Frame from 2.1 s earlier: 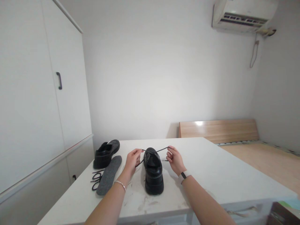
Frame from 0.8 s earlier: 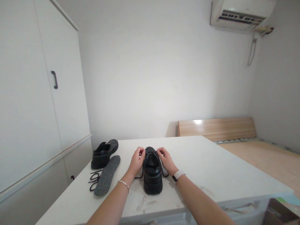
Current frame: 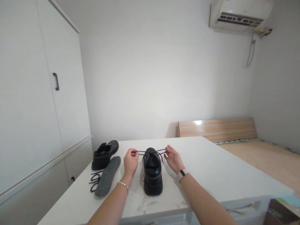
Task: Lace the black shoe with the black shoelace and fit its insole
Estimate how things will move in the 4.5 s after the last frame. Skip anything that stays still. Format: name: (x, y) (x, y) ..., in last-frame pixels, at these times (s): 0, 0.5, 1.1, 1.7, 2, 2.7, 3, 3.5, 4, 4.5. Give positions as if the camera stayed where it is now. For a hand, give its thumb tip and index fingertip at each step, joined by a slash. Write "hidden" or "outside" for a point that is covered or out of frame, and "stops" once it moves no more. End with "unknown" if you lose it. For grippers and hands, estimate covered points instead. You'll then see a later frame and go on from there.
left hand: (137, 149)/(137, 151) (139, 150)/(141, 153) (140, 150)/(141, 153) (135, 148)/(136, 150) (135, 147)/(139, 150) (145, 154)/(146, 153) (146, 152)/(146, 153) (147, 150)/(147, 152) (144, 154)/(145, 149) (143, 156)/(148, 155)
right hand: (168, 146)/(166, 145) (163, 150)/(162, 148) (161, 151)/(160, 151) (171, 145)/(168, 145) (171, 144)/(167, 146) (158, 154)/(157, 154) (157, 153)/(156, 153) (156, 151)/(156, 150) (157, 151)/(158, 150) (162, 149)/(163, 147)

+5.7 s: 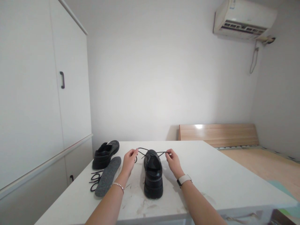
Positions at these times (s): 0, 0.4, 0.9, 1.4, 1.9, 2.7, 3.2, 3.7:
black shoelace: (152, 153) (156, 147) (144, 145) (116, 154) (108, 175) stops
left hand: (138, 149)/(138, 155) (133, 144)/(133, 152) (144, 143)/(145, 150) (119, 150)/(116, 156) (124, 155)/(125, 155) (153, 159)/(152, 156) (150, 150)/(151, 152) (149, 150)/(150, 152)
right hand: (165, 151)/(165, 151) (179, 147)/(178, 148) (145, 146)/(144, 149) (145, 156)/(143, 158) (154, 171)/(150, 158) (153, 156)/(154, 155) (149, 170)/(150, 168) (144, 179)/(143, 176)

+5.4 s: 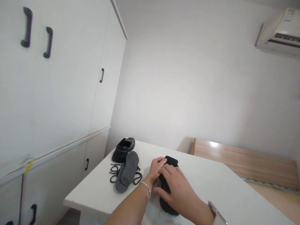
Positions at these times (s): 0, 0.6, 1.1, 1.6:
black leather shoe: (169, 184) (165, 155) (148, 150) (147, 152)
right hand: (155, 192)/(155, 179) (165, 160)/(165, 159) (143, 154)/(145, 151) (135, 170)/(130, 166)

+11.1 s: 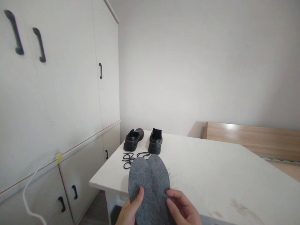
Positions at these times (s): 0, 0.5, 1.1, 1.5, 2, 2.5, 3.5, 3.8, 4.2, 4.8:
black leather shoe: (156, 141) (156, 141) (156, 141) (156, 141) (156, 141) (156, 141) (180, 162) (188, 166) (188, 154) (189, 166)
gray felt insole: (138, 189) (139, 182) (146, 197) (146, 198) (136, 186) (124, 168) (129, 163) stops
gray felt insole: (156, 193) (150, 202) (173, 193) (174, 195) (165, 187) (139, 170) (146, 172) (152, 162) (216, 152) (216, 162)
left hand: (143, 185)/(145, 185) (146, 186)/(150, 177) (148, 186)/(153, 187) (149, 186)/(156, 192) (141, 167)/(141, 168) (130, 155)/(129, 146) (140, 170)/(141, 171) (146, 164)/(145, 166) (212, 176)/(211, 167) (186, 158)/(185, 145)

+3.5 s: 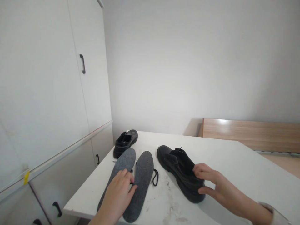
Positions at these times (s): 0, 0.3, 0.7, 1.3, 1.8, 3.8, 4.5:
black leather shoe: (180, 173) (191, 177) (193, 167) (191, 175) (189, 175) hidden hidden
gray felt insole: (140, 185) (146, 175) (230, 165) (226, 173) (196, 177) hidden hidden
left hand: (133, 184)/(133, 185) (139, 178)/(138, 182) (228, 199)/(225, 186) (186, 165)/(184, 149) (183, 169)/(180, 147) (171, 147)/(174, 146) (143, 171)/(148, 175)
right hand: (194, 186)/(197, 187) (213, 194)/(203, 179) (215, 170)/(211, 161) (235, 182)/(234, 180) (191, 166)/(189, 168) unknown

